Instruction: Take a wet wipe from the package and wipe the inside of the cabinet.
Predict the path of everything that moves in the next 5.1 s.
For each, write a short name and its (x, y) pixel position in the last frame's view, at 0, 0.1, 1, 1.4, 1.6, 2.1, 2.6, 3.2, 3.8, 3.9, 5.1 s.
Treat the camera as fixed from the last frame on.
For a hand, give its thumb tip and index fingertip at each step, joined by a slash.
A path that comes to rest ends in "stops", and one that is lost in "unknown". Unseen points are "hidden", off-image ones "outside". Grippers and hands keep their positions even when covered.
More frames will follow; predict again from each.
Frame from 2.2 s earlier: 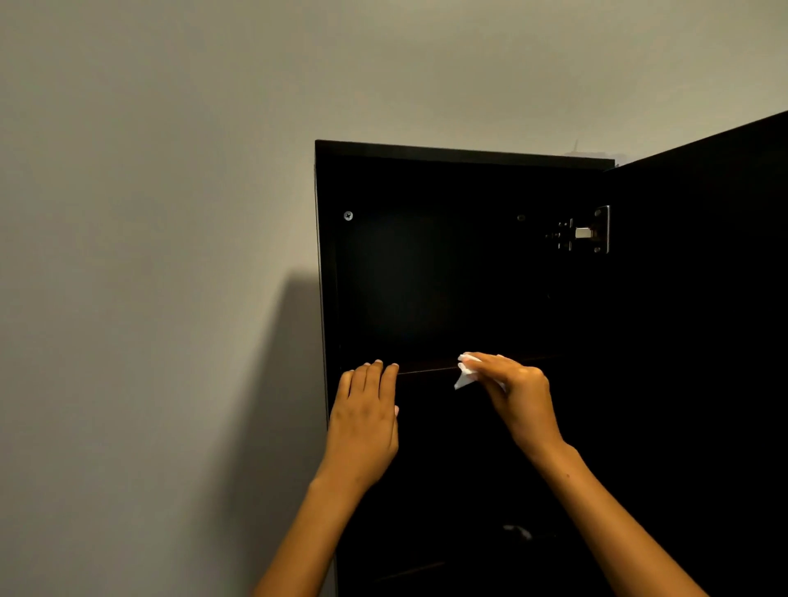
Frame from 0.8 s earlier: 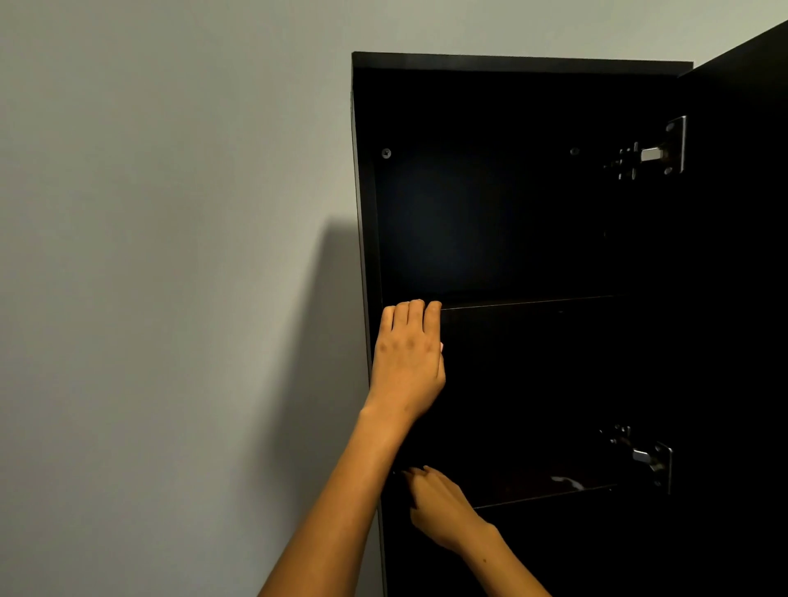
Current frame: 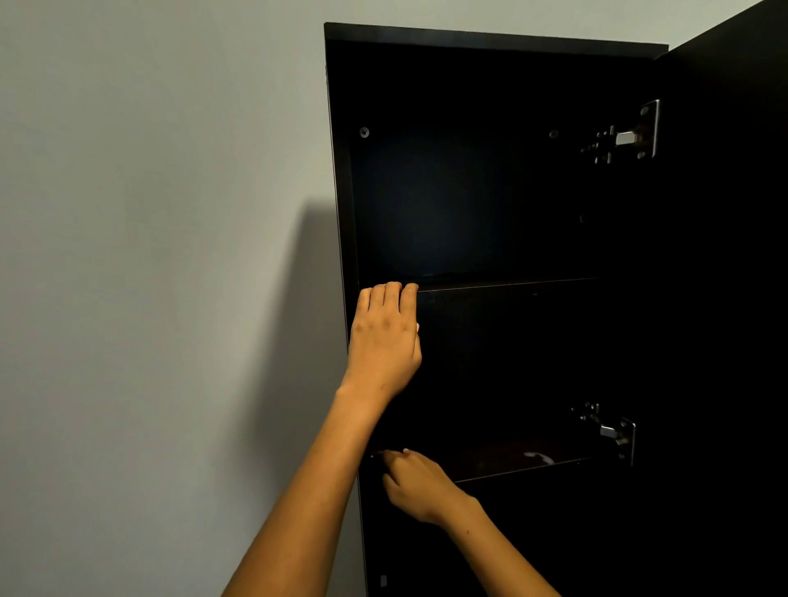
white wet wipe: hidden hidden (460, 449) (465, 449) (425, 450) (496, 435) (507, 422) (580, 432) (391, 461) (394, 462) (569, 465)
right hand: (387, 467)/(382, 454) (385, 463)/(379, 452) (466, 468)/(473, 432) (446, 474)/(455, 437) (429, 466)/(428, 437) (460, 469)/(477, 430) (495, 441)/(499, 423) (531, 450)/(564, 430) (369, 505)/(378, 478) (380, 506)/(381, 474) (563, 480)/(568, 471)

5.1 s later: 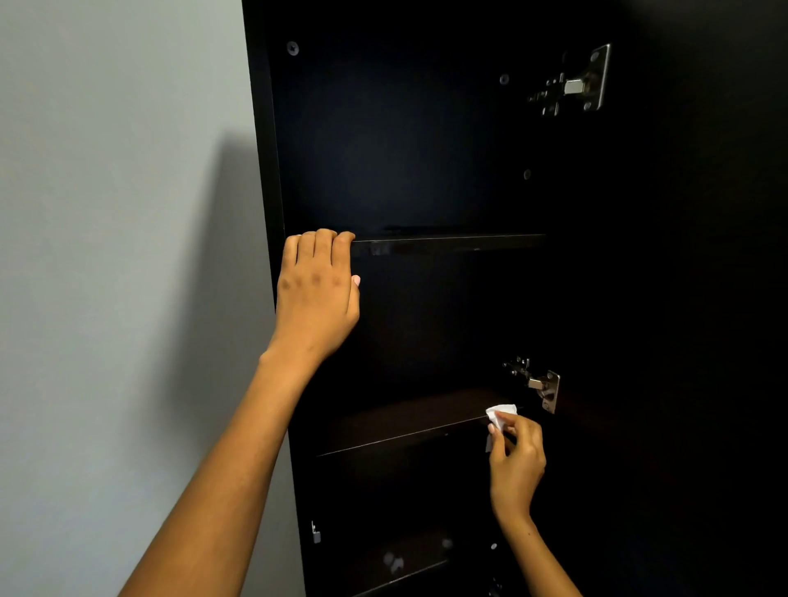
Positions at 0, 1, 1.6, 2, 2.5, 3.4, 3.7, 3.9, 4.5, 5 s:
white wet wipe: (499, 416) (323, 458) (498, 415) (520, 412) (470, 451) (393, 560) outside (348, 572) (355, 557) (353, 565)
left hand: (350, 275)/(337, 237) (351, 276)/(340, 236) (351, 278)/(338, 239) (352, 278)/(340, 232) (368, 460)/(359, 406) (355, 489)/(350, 436) stops
right hand: (492, 430)/(497, 421) (318, 482)/(316, 463) (493, 440)/(492, 426) (514, 436)/(515, 420) (467, 472)/(463, 460) outside/(384, 574) outside (355, 587)/(363, 569) (323, 590)/(315, 566) outside/(326, 556)

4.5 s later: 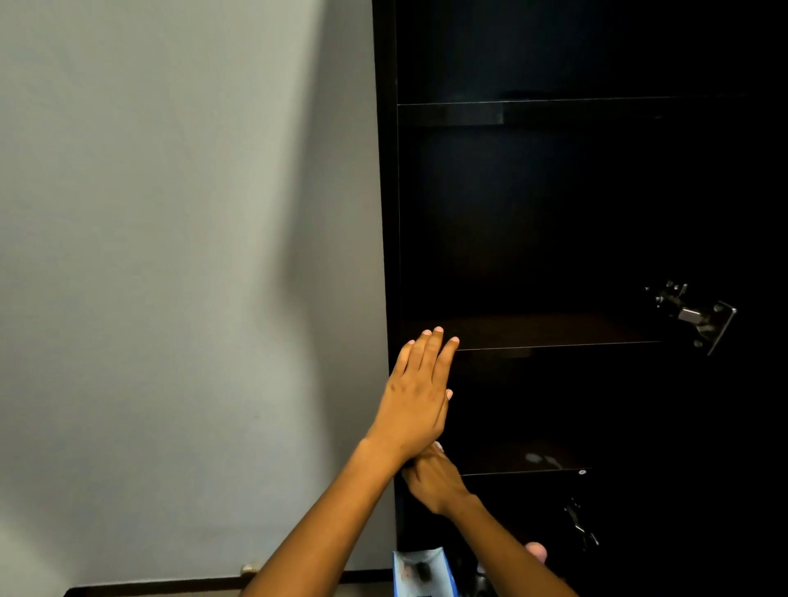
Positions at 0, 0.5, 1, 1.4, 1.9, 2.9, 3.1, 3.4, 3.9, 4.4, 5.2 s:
white wet wipe: (438, 447) (436, 453) (451, 427) (465, 449) (439, 447) (438, 447) (438, 447) (458, 447) (462, 435) (525, 443) (564, 431)
right hand: (408, 465)/(402, 444) (420, 474)/(412, 439) (439, 453)/(442, 452) (438, 475)/(436, 470) (409, 463)/(400, 441) (418, 456)/(409, 438) (415, 465)/(407, 444) (449, 472)/(450, 454) (437, 457)/(441, 440) (483, 463)/(497, 468) (529, 452)/(541, 424)

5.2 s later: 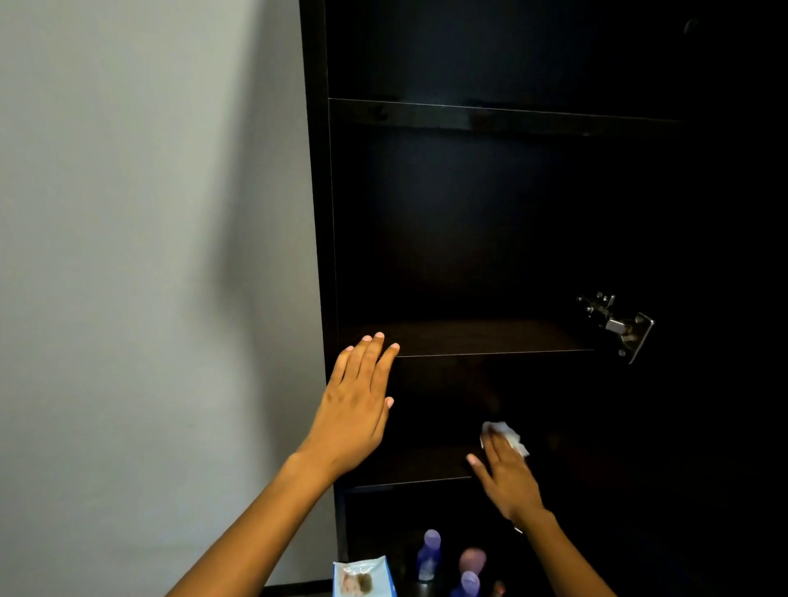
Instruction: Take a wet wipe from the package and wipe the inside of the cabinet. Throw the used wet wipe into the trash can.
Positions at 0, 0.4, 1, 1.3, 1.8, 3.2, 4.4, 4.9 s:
white wet wipe: (504, 436) (463, 430) (522, 465) (470, 462) (530, 466) (493, 471) outside outside
left hand: (387, 396)/(388, 344) (388, 396)/(389, 344) (388, 395)/(387, 343) (388, 396)/(386, 344) (388, 396)/(388, 343) (393, 411)/(389, 343) outside outside
right hand: (469, 458)/(484, 429) (451, 460)/(452, 428) (462, 467)/(497, 466) (434, 488)/(455, 479) (505, 481)/(502, 471) (496, 472)/(499, 469) outside outside

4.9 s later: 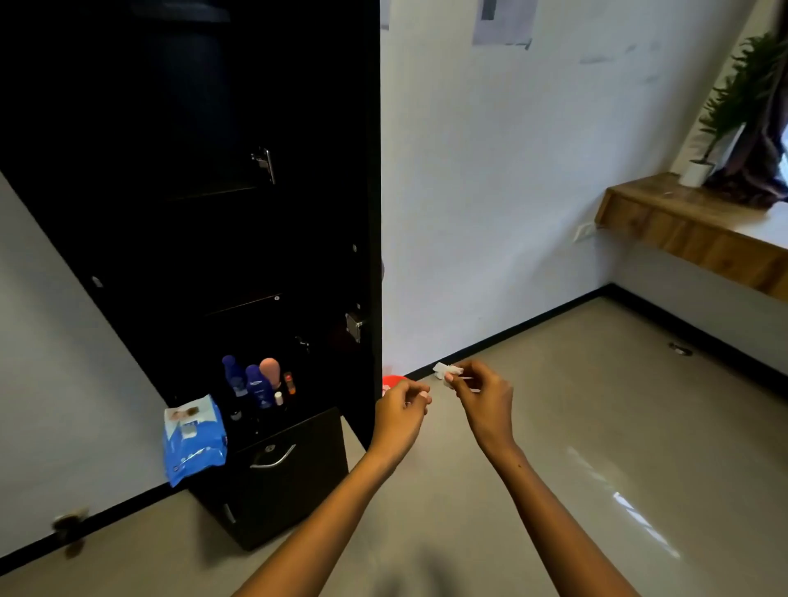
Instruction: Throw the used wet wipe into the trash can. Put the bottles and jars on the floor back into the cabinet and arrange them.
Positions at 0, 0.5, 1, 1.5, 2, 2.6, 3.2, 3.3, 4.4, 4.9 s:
white wet wipe: (448, 373) (433, 296) hidden hidden hidden hidden hidden hidden hidden hidden
blue Nivea lotion bottle: (234, 375) (234, 375) (234, 375) (234, 375) (234, 375) (234, 375) (234, 374) (237, 376) (176, 266) (43, 54)
pink rounded bottle: (270, 372) (270, 372) (270, 372) (270, 372) (270, 372) (270, 372) (269, 370) (273, 373) (238, 249) (169, 60)
left hand: (426, 388)/(428, 384) (424, 332)/(429, 332) (414, 324)/(420, 325) (410, 368)/(417, 368) (230, 438)/(240, 433) (197, 366)/(202, 365) (227, 365)/(218, 350) (229, 366)/(226, 353) (165, 245)/(150, 224) outside
right hand: (446, 376)/(449, 370) (431, 293)/(430, 286) (421, 290)/(418, 294) (418, 348)/(418, 355) (273, 410)/(279, 414) (249, 333)/(250, 336) (258, 349)/(254, 346) (262, 357)/(257, 349) (221, 238)/(209, 217) (141, 12)/outside

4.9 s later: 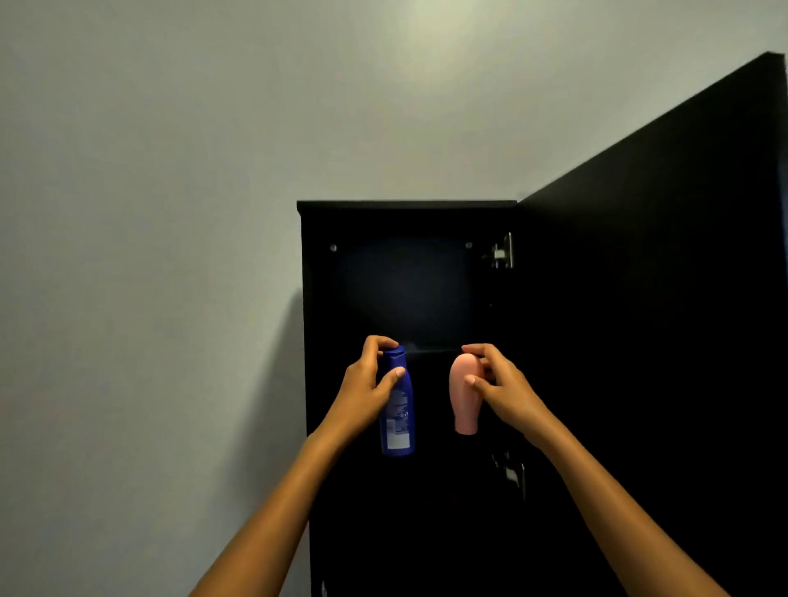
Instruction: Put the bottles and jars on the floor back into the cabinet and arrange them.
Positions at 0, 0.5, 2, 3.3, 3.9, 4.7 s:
blue Nivea lotion bottle: (396, 404) (372, 297) (377, 312) (373, 312) stops
pink rounded bottle: (465, 393) (426, 307) (428, 319) stops
left hand: (399, 357)/(394, 337) (375, 268)/(370, 253) (383, 326)/(375, 308) (377, 331)/(373, 315) (380, 337)/(371, 322) (399, 438)/(394, 425)
right hand: (465, 368)/(461, 341) (428, 292)/(430, 274) (423, 336)/(432, 318) (424, 342)/(430, 331) (423, 344)/(430, 335) (437, 419)/(440, 416)

